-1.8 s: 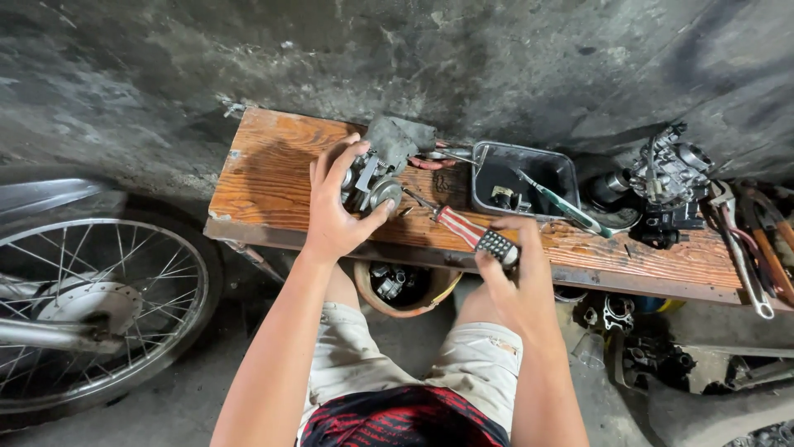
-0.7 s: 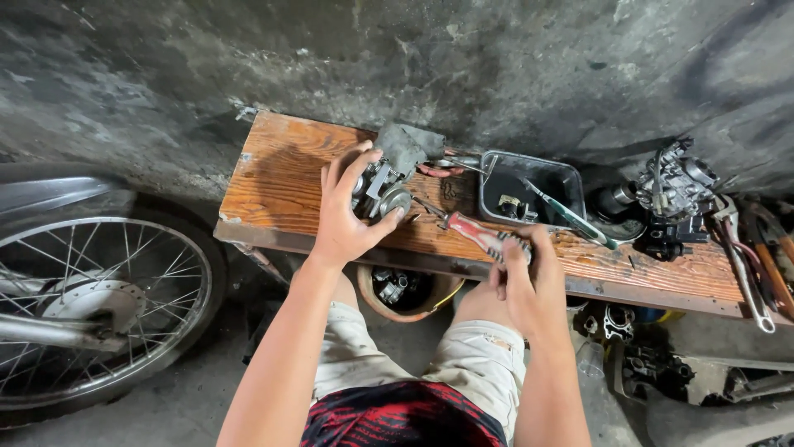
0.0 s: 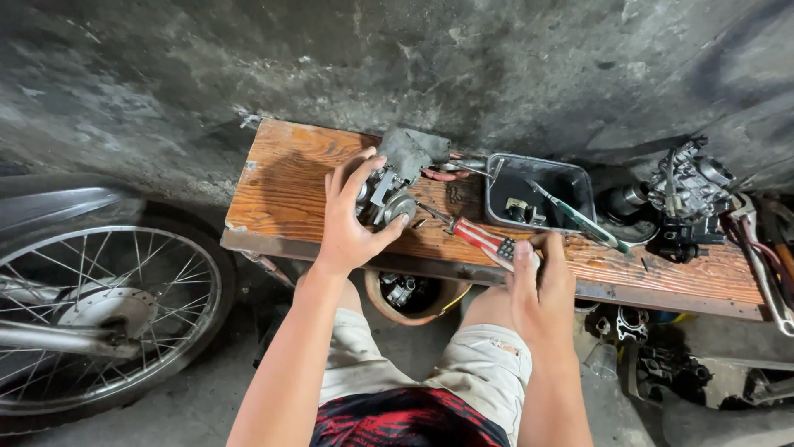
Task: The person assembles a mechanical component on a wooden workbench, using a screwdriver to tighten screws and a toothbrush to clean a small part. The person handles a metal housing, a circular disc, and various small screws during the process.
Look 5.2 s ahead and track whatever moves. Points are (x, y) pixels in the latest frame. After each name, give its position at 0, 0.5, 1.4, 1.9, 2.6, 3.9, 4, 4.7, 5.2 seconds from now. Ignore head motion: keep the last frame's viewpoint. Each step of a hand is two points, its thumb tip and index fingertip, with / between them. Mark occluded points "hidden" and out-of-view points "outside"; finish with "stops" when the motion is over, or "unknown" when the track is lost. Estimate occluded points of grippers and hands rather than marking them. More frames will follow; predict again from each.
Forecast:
right hand: (522, 246)/(519, 250) (548, 264)/(520, 262) (513, 254)/(521, 240) (505, 258)/(503, 259) (525, 242)/(506, 274) (526, 246)/(505, 262) (518, 251)/(505, 240) (514, 249)/(503, 263) (512, 251)/(503, 256)

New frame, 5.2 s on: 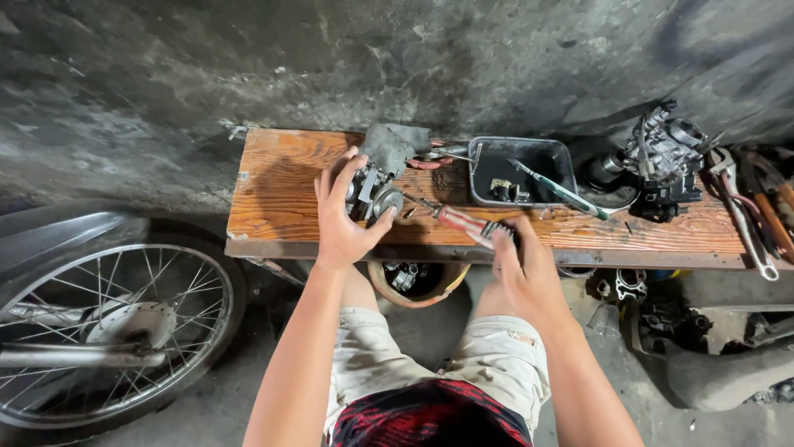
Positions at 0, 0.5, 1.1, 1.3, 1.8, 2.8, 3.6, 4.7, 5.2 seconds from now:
right hand: (497, 235)/(490, 240) (493, 232)/(489, 248) (494, 229)/(491, 236) (490, 237)/(498, 218) (497, 223)/(492, 241) (497, 222)/(499, 237) (488, 247)/(493, 229) (501, 222)/(496, 222) (488, 239)/(493, 221)

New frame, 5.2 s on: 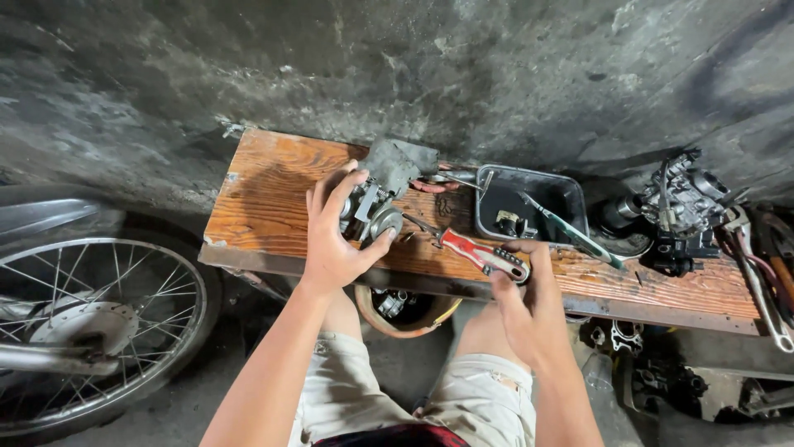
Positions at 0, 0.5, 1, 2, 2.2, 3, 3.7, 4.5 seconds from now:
right hand: (493, 272)/(500, 252) (493, 268)/(489, 278) (491, 271)/(479, 273) (483, 276)/(491, 267) (492, 268)/(488, 278) (484, 265)/(488, 278) (485, 272)/(492, 268) (482, 269)/(490, 276)

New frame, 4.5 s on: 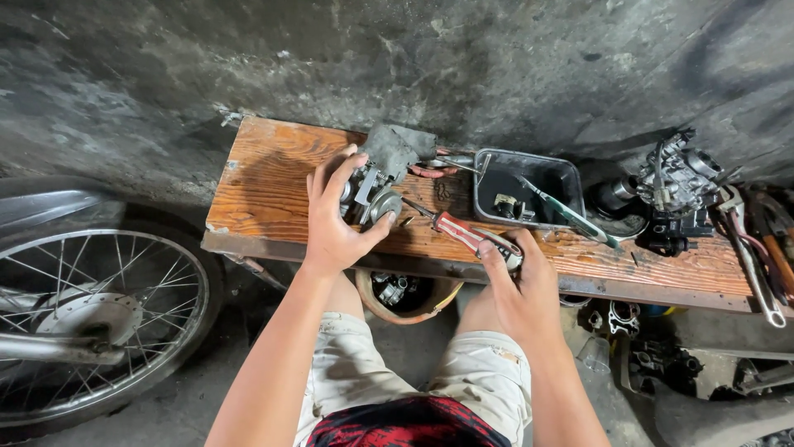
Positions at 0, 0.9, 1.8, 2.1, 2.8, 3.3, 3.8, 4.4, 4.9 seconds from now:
screwdriver with American flag handle: (465, 235) (464, 236) (482, 241) (480, 243) (493, 246) (477, 251) (477, 254) (478, 263) (476, 268)
left hand: (395, 214)/(367, 159) (394, 213)/(366, 156) (395, 216)/(366, 159) (394, 214)/(366, 159) (400, 219)/(346, 155) (405, 222)/(394, 206) (391, 214)/(388, 209) (386, 220)/(382, 218) (386, 226)/(381, 227)
right hand: (482, 246)/(489, 254) (486, 241)/(487, 266) (510, 239)/(503, 268) (504, 242)/(501, 270) (534, 245)/(522, 273) (522, 252)/(511, 269) (521, 257)/(511, 267) (520, 271)/(513, 259) (516, 274)/(507, 263)

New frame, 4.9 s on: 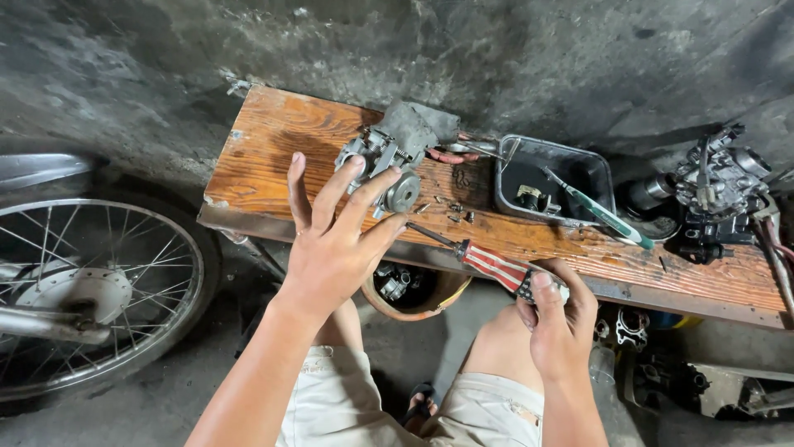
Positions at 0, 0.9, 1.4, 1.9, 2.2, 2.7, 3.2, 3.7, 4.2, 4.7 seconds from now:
screwdriver with American flag handle: (498, 268) (471, 288) (469, 283) (468, 275) (464, 270) (467, 263) (479, 257) (499, 242) (504, 230) (499, 240)
left hand: (401, 215)/(395, 215) (377, 249)/(380, 237) (377, 235)/(373, 218) (378, 222)/(364, 202) (379, 218)/(371, 206) (380, 215)/(369, 200) (391, 218)/(371, 128) (404, 219)/(363, 138) (408, 218)/(367, 137) (406, 213)/(371, 133)
right hand: (544, 278)/(534, 265) (504, 309)/(503, 286) (505, 303)/(498, 289) (498, 299)/(495, 285) (495, 294)/(493, 280) (499, 288)/(502, 271) (512, 281)/(512, 261) (539, 262)/(534, 235) (551, 246)/(562, 192) (549, 236)/(536, 255)

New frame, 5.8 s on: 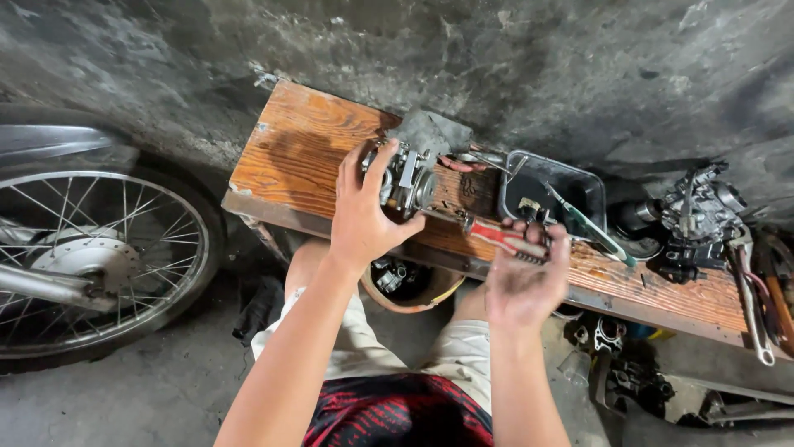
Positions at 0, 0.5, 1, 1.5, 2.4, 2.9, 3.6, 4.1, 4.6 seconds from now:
right hand: (566, 236)/(554, 226) (575, 245)/(560, 235) (531, 260)/(544, 236) (546, 248)/(519, 257) (547, 245)/(517, 257) (545, 247)/(522, 259) (543, 240)/(526, 238) (535, 254)/(542, 222) (548, 241)/(530, 239)

